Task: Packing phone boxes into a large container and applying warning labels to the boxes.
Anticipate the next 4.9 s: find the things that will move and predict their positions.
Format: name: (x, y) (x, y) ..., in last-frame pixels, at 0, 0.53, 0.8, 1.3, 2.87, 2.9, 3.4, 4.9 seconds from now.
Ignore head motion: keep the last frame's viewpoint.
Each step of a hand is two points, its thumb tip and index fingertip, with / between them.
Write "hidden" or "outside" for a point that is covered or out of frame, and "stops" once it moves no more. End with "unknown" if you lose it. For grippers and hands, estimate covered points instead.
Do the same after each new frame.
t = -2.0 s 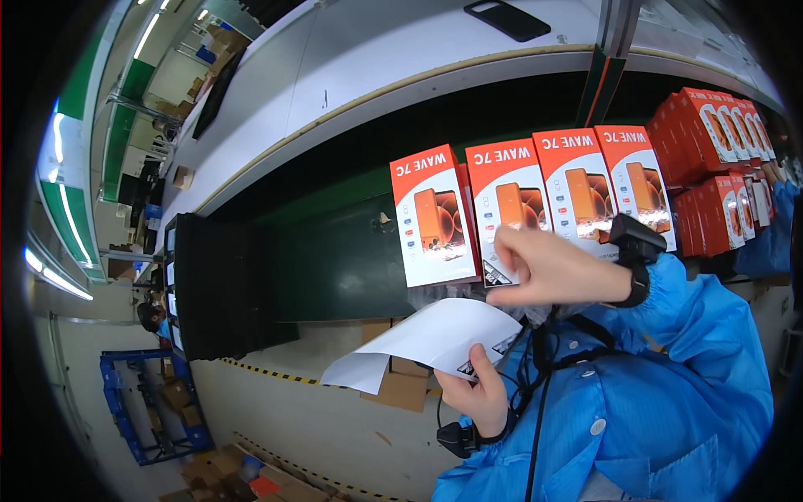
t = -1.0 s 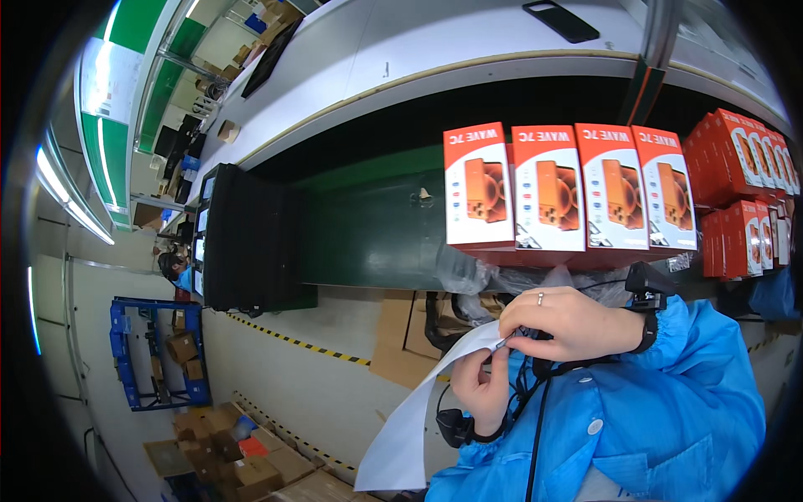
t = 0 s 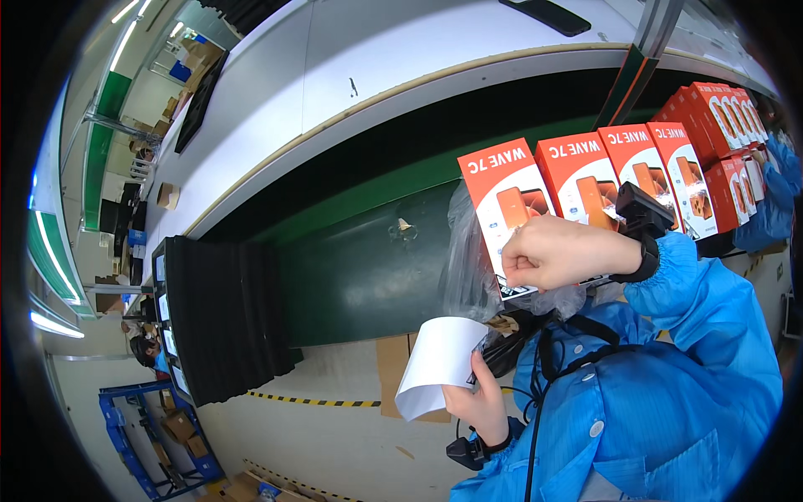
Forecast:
white label backing sheet: (439, 358) (425, 360) (435, 338) (449, 275) (721, 198) (723, 195) (749, 238) (605, 305)
bunch of red-and-white phone boxes: (547, 207) (547, 207) (551, 210) (521, 217) (743, 182) (744, 182) (760, 182) (760, 182)
left hand: (473, 356)/(459, 354) (464, 356)/(446, 354) (434, 335)/(437, 297) (442, 267)/(450, 243) (731, 208)/(726, 208) (734, 210)/(727, 210) (756, 262)/(751, 254) (632, 303)/(619, 300)
right hand: (515, 279)/(519, 276) (516, 282)/(522, 267) (592, 249)/(594, 213) (585, 271)/(616, 197) (763, 202)/(754, 187) (764, 204)/(756, 188) (764, 252)/(761, 250) (663, 240)/(662, 238)

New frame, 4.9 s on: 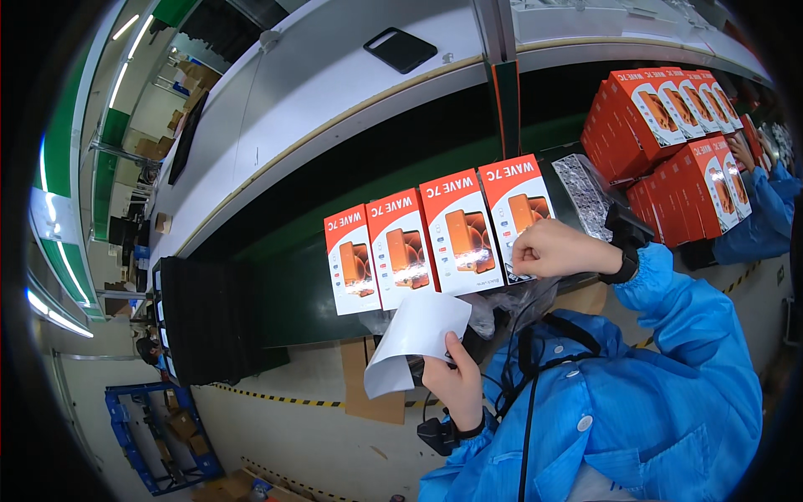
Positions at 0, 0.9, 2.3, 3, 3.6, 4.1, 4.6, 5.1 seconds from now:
white label backing sheet: (417, 334) (461, 321) (393, 347) (390, 355) (387, 375) (421, 347) hidden hidden
left hand: (450, 336)/(443, 331) (487, 339)/(480, 330) (394, 354)/(401, 344) (391, 355)/(400, 346) (410, 367)/(403, 363) (426, 351)/(421, 350) (487, 366)/(491, 361) (640, 254)/(639, 250)
right hand: (520, 271)/(526, 268) (513, 320)/(523, 298) (460, 285)/(469, 283) (461, 288)/(471, 282) (496, 303)/(513, 295) (592, 293)/(602, 299) (627, 299)/(634, 306) (690, 312)/(690, 322)

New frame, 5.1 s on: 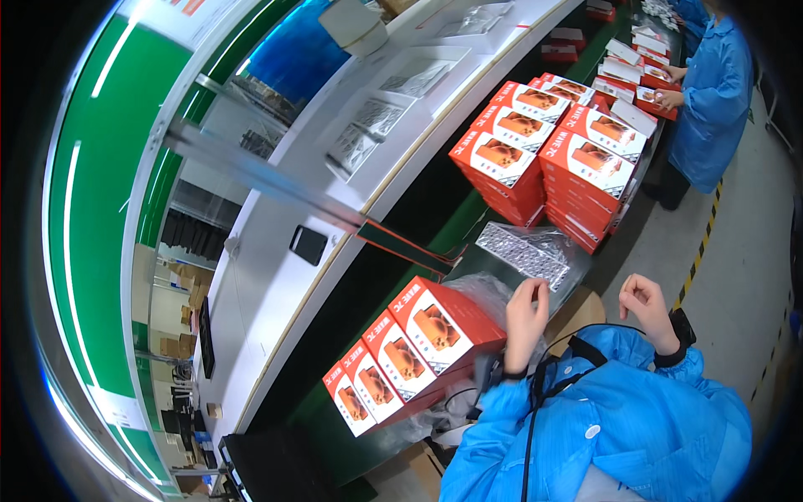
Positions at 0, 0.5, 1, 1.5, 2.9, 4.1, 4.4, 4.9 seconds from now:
sheet of triangular warning labels: hidden (521, 255) (521, 254) (545, 248) (451, 402) (383, 449) stops
triangular warning label: hidden hidden hidden hidden (444, 378) (387, 417) (392, 414) (393, 414)
left hand: (544, 287)/(544, 283) (560, 287)/(553, 281) (551, 284)/(550, 281) (590, 290)/(588, 286) (450, 415)/(446, 409) (388, 457)/(384, 458) stops
right hand: (621, 295)/(630, 302) (657, 266)/(664, 269) (643, 261)/(652, 262) (629, 267)/(627, 274) (452, 390)/(446, 379) (387, 419)/(391, 413) (389, 412)/(394, 408) (391, 413)/(390, 404)

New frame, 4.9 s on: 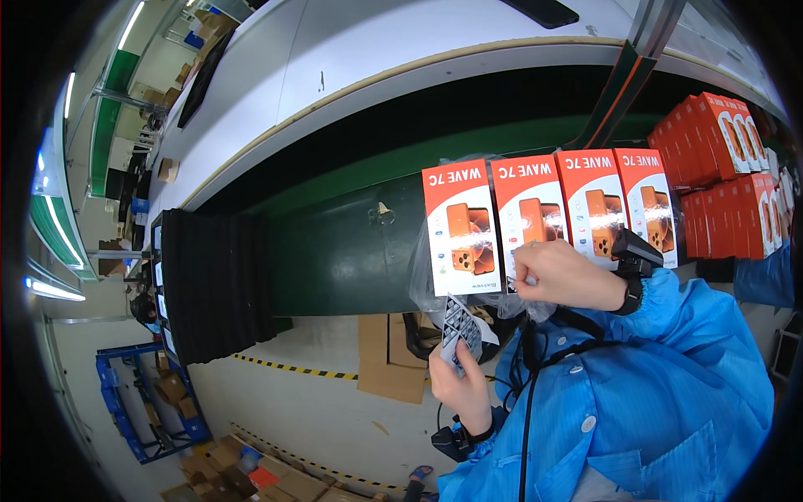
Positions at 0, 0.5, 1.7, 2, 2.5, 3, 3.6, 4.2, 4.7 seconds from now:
sheet of triangular warning labels: (460, 333) (490, 343) (430, 351) (433, 352) (430, 359) (469, 330) (491, 329) (568, 273) (561, 285)
bunch of red-and-white phone boxes: (496, 225) (496, 225) (496, 225) (496, 225) (496, 225) (501, 224) (510, 215) (593, 198) (553, 199)
triangular warning label: hidden (495, 314) (448, 297) (453, 285) (450, 286) (446, 284) hidden hidden hidden
left hand: (460, 344)/(452, 344) (488, 352)/(459, 343) (417, 357)/(409, 355) (420, 359)/(412, 358) (417, 371)/(408, 369) (398, 316)/(400, 278) (443, 283)/(469, 241) (554, 238)/(557, 219) (539, 256)/(522, 234)
right hand: (520, 284)/(527, 270) (507, 328)/(512, 316) (455, 308)/(459, 301) (455, 285)/(460, 280) (455, 279)/(465, 265) (542, 298)/(558, 225) (600, 304)/(629, 213) (683, 238)/(654, 208) (642, 235)/(665, 219)

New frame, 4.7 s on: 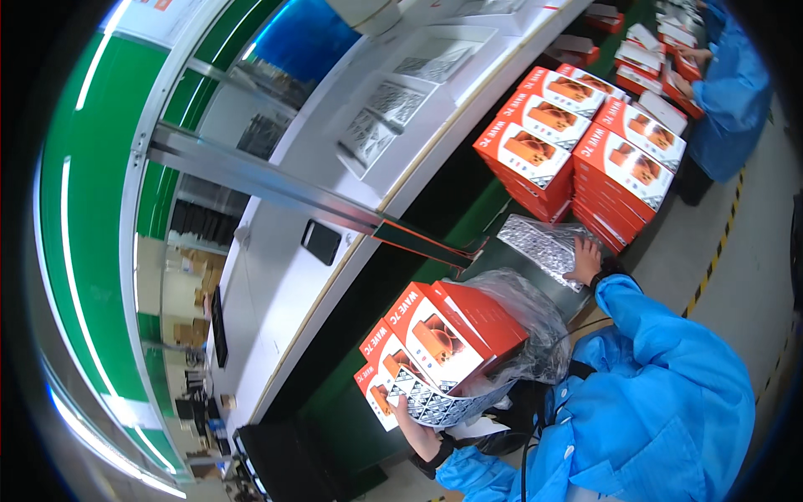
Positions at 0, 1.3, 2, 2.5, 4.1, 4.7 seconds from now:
sheet of triangular warning labels: (439, 402) (453, 385) (451, 390) (464, 384) (623, 290) hidden
clear bag of label sheets: (545, 248) (299, 326) (306, 285) stops
bunch of red-and-white phone boxes: (420, 345) (433, 339) (431, 338) (450, 326) (574, 256) (574, 256)
double stack of red phone boxes: (624, 173) (624, 173) (624, 173) (624, 173) (624, 173) (613, 187)
left hand: (399, 399)/(396, 387) (427, 390)/(415, 378) (427, 392)/(414, 377) (439, 390)/(438, 362) (564, 269)/(569, 262) (602, 255)/(605, 250)
right hand: (566, 273)/(578, 239) (306, 328)/(288, 307) (386, 291)/(381, 261) (513, 320)/(486, 272) (650, 232)/(649, 231) (661, 202)/(647, 203)

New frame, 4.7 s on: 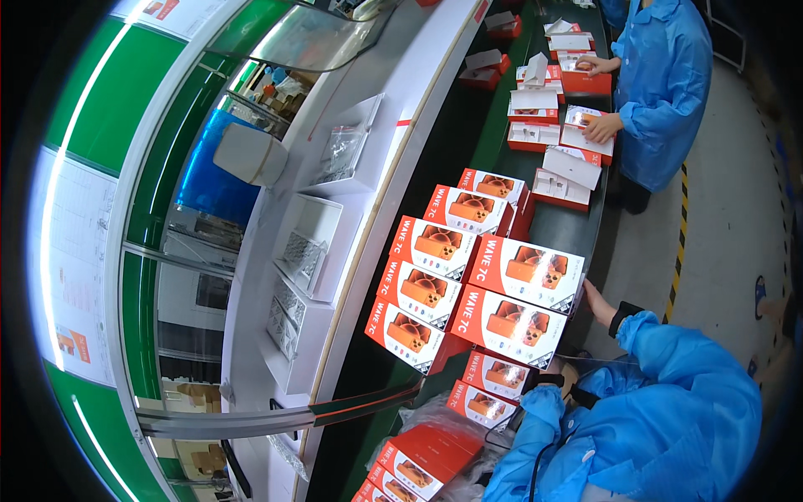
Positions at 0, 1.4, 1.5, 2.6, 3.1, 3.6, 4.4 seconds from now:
sheet of triangular warning labels: hidden hidden hidden (567, 321) (565, 343) (607, 338) (609, 364)
double stack of red phone boxes: (521, 302) (559, 274) (561, 270) (535, 245) stops
left hand: (542, 341)/(545, 333) (555, 321)/(554, 316) (556, 318)/(554, 313) (533, 327)/(539, 326) (437, 383)/(436, 373) (433, 350)/(439, 339) (434, 344)/(441, 333)
right hand: (585, 279)/(572, 281) (616, 253)/(596, 256) unknown

